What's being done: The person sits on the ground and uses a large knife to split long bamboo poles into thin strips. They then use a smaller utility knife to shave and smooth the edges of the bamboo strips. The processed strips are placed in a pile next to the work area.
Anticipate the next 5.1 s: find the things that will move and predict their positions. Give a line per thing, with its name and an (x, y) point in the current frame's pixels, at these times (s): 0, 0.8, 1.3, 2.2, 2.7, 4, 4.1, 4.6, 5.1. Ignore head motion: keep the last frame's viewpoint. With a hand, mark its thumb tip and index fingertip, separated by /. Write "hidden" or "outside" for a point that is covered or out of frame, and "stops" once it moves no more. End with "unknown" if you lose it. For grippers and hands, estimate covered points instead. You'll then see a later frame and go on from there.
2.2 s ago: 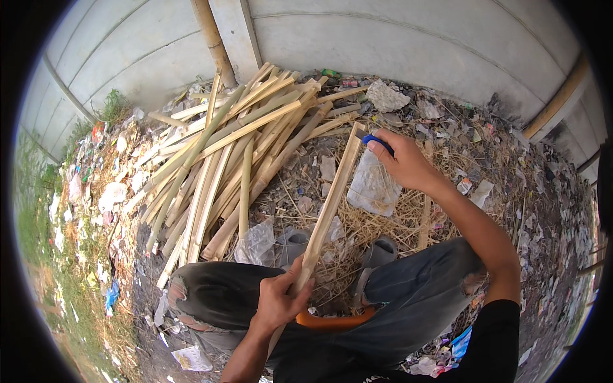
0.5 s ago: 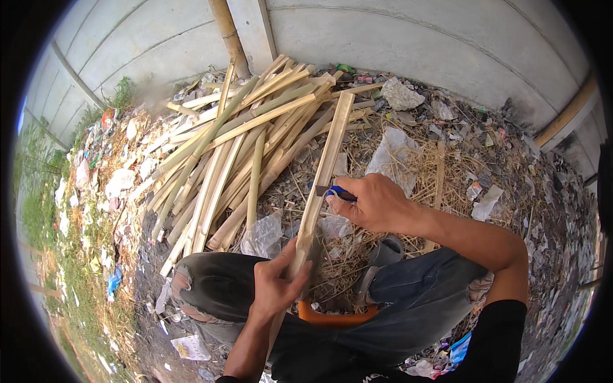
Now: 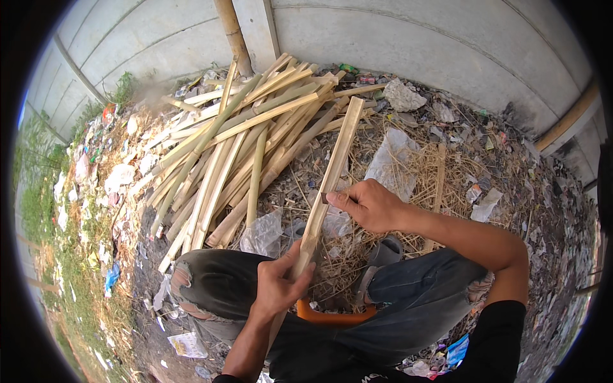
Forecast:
pale split bamboo strip: (315, 222) (277, 215) (290, 217) (306, 220) (303, 220) (299, 220) (299, 219) (292, 229) (290, 221)
blue utility knife: (343, 199) (375, 265) (393, 175) (329, 238) (328, 240) (320, 238) (318, 234) (373, 147) (314, 229)
left hand: (310, 266)/(299, 241) (285, 251)/(269, 226) (294, 250)/(277, 216) (319, 245)/(305, 226) (318, 243)/(302, 235) (319, 248)/(301, 236) (318, 246)/(300, 239) (307, 247)/(293, 246) (302, 240)/(285, 235)
right hand: (330, 198)/(353, 215) (362, 282)/(392, 266) (362, 182)/(380, 175) (326, 254)/(331, 256) (323, 255)/(330, 248) (313, 251)/(329, 240) (313, 245)/(330, 232) (361, 154)/(372, 161) (309, 234)/(328, 222)

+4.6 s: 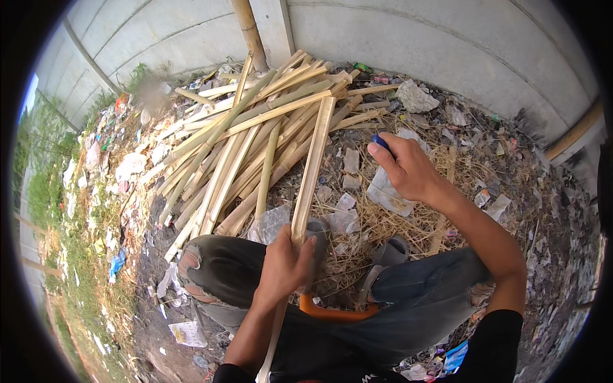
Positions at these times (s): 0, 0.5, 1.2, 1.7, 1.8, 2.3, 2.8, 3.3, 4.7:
pale split bamboo strip: (300, 220) (298, 213) (306, 218) (317, 222) (322, 232) (305, 221) (305, 215) (318, 227) (308, 222)
blue utility knife: (382, 144) (321, 221) (327, 218) (365, 129) (364, 138) (355, 188) (333, 192) (375, 118) (331, 211)
left hand: (313, 239)/(299, 237) (308, 232)/(293, 227) (313, 237)/(299, 233) (322, 244)/(306, 243) (325, 253)/(310, 252) (313, 241)/(296, 237) (314, 237)/(298, 233) (323, 245)/(305, 244) (311, 245)/(317, 245)
right hand: (371, 150)/(381, 157) (316, 226)/(335, 216) (317, 229)/(337, 221) (357, 129)/(373, 138) (399, 92)/(406, 112) (345, 194)/(363, 195) (327, 192)/(348, 188) (365, 123)/(374, 132) (321, 219)/(344, 212)

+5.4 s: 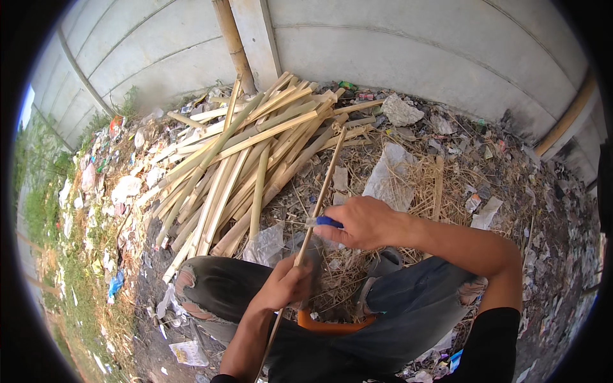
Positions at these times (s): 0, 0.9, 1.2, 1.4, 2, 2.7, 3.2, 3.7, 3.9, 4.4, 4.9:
pale split bamboo strip: (305, 245) (299, 250) (290, 245) (303, 252) (297, 251) (307, 253) (296, 248) (296, 246) (302, 249) stops
blue utility knife: (329, 222) (350, 156) (326, 198) (329, 193) (336, 177) (387, 135) (327, 212) (345, 176) (333, 202) stops
left hand: (309, 269)/(309, 272) (302, 267)/(298, 262) (297, 266)/(294, 262) (306, 274)/(303, 270) (303, 268)/(298, 266) (311, 275)/(307, 273) (304, 265)/(297, 265) (301, 267)/(291, 266) (307, 269)/(294, 269) stops
right hand: (317, 230)/(339, 228) (331, 173)/(350, 182) (320, 198)/(339, 199) (376, 119)/(385, 139) (323, 197)/(339, 193) (372, 131)/(379, 151) (316, 218)/(337, 215) (333, 183)/(352, 193) (325, 201)/(346, 205) (327, 208)/(347, 207) (329, 194)/(349, 197)

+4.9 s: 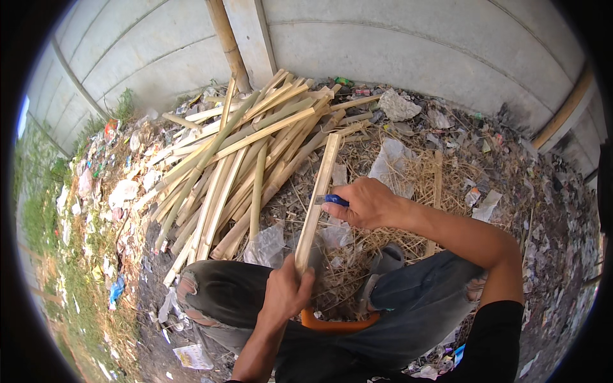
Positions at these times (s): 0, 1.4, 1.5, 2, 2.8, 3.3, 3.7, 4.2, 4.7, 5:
pale split bamboo strip: (304, 251) (314, 251) (311, 245) (307, 245) (311, 241) (324, 227) (415, 206) (493, 193) (525, 273) (525, 273)
blue utility knife: (336, 200) (367, 153) (344, 182) (323, 204) (327, 199) (348, 167) (477, 124) (557, 256) (521, 327) (488, 313)
left hand: (311, 269)/(299, 271) (313, 280)/(311, 284) (313, 275)/(311, 278) (314, 271)/(315, 259) (313, 263)/(306, 235) (324, 276)/(314, 243) (317, 330)/(316, 312) (197, 253)/(199, 247) (209, 248)/(209, 236) (176, 242)/(178, 230)
right hand: (331, 192)/(351, 195) (346, 156)/(361, 177) (321, 192)/(342, 200) (306, 220)/(321, 226) (306, 215)/(325, 215) (335, 168)/(346, 189) (477, 98)/(470, 108) (570, 250)/(566, 246) (526, 326)/(523, 323) (491, 313)/(488, 313)

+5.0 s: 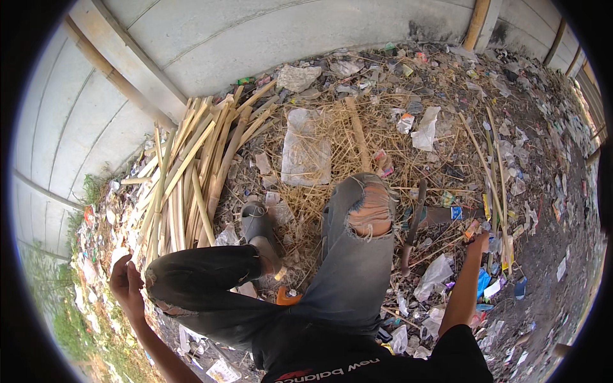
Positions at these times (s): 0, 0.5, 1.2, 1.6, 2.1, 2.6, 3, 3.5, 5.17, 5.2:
blue utility knife: (482, 231) (479, 231) hidden hidden (498, 137) (341, 226) (320, 231) (288, 201) (295, 239) (295, 239)
greenish bamboo strip with a knot: (201, 206) (201, 206) (200, 209) (199, 226) (202, 238) (204, 216) (176, 263) (67, 267) (198, 92) (198, 91)
large dark machete: (416, 220) hidden hidden hidden hidden hidden hidden hidden (427, 214) (427, 216)
left hand: (132, 263)/(132, 256) (205, 247)/(200, 243) (216, 250)/(217, 247) (219, 283)/(213, 273) (219, 297)/(207, 291) (216, 260)/(205, 253) (198, 331)/(200, 328) (131, 303)/(127, 286) (194, 88)/(202, 82) (190, 86)/(202, 82)
right hand: (485, 229)/(482, 231) (469, 218)/(466, 227) (400, 226)/(402, 228) (423, 195)/(425, 197) (489, 131)/(490, 127) (346, 231)/(347, 225) (328, 236)/(328, 231) (302, 202)/(303, 190) (416, 245)/(421, 245) (419, 243)/(423, 244)

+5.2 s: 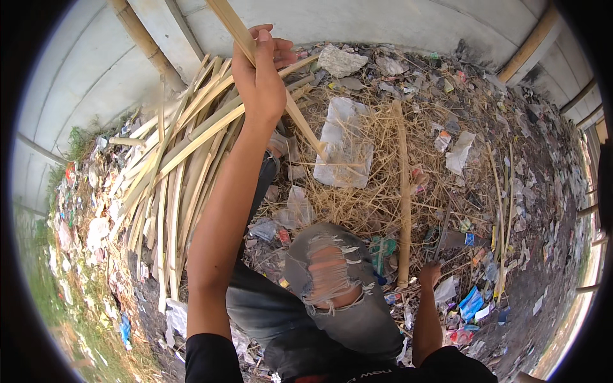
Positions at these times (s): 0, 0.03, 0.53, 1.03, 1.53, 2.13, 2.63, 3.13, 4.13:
greenish bamboo strip with a knot: (249, 46) (249, 44) (306, 31) (286, 35) (288, 44) (283, 44) (280, 40) (281, 40) (271, 44)
large dark machete: (443, 235) (443, 237) (471, 132) (398, 120) (351, 178) (349, 193) (345, 180) (340, 187) (342, 180)
left hand: (266, 35)/(273, 33) (261, 30)/(274, 32) (310, 13)/(317, 32) (288, 16)/(299, 38) (293, 24)/(299, 34) (290, 24)/(297, 39) (287, 22)/(294, 41) (288, 23)/(294, 40) (278, 28)/(285, 45)
right hand: (426, 262)/(429, 262) (429, 260)/(432, 261) (426, 188)/(418, 179) (390, 168)/(381, 171) (359, 191)/(352, 204) (355, 211)/(351, 224) (357, 207)/(351, 216) (352, 211)/(350, 214) (347, 214)/(344, 221)

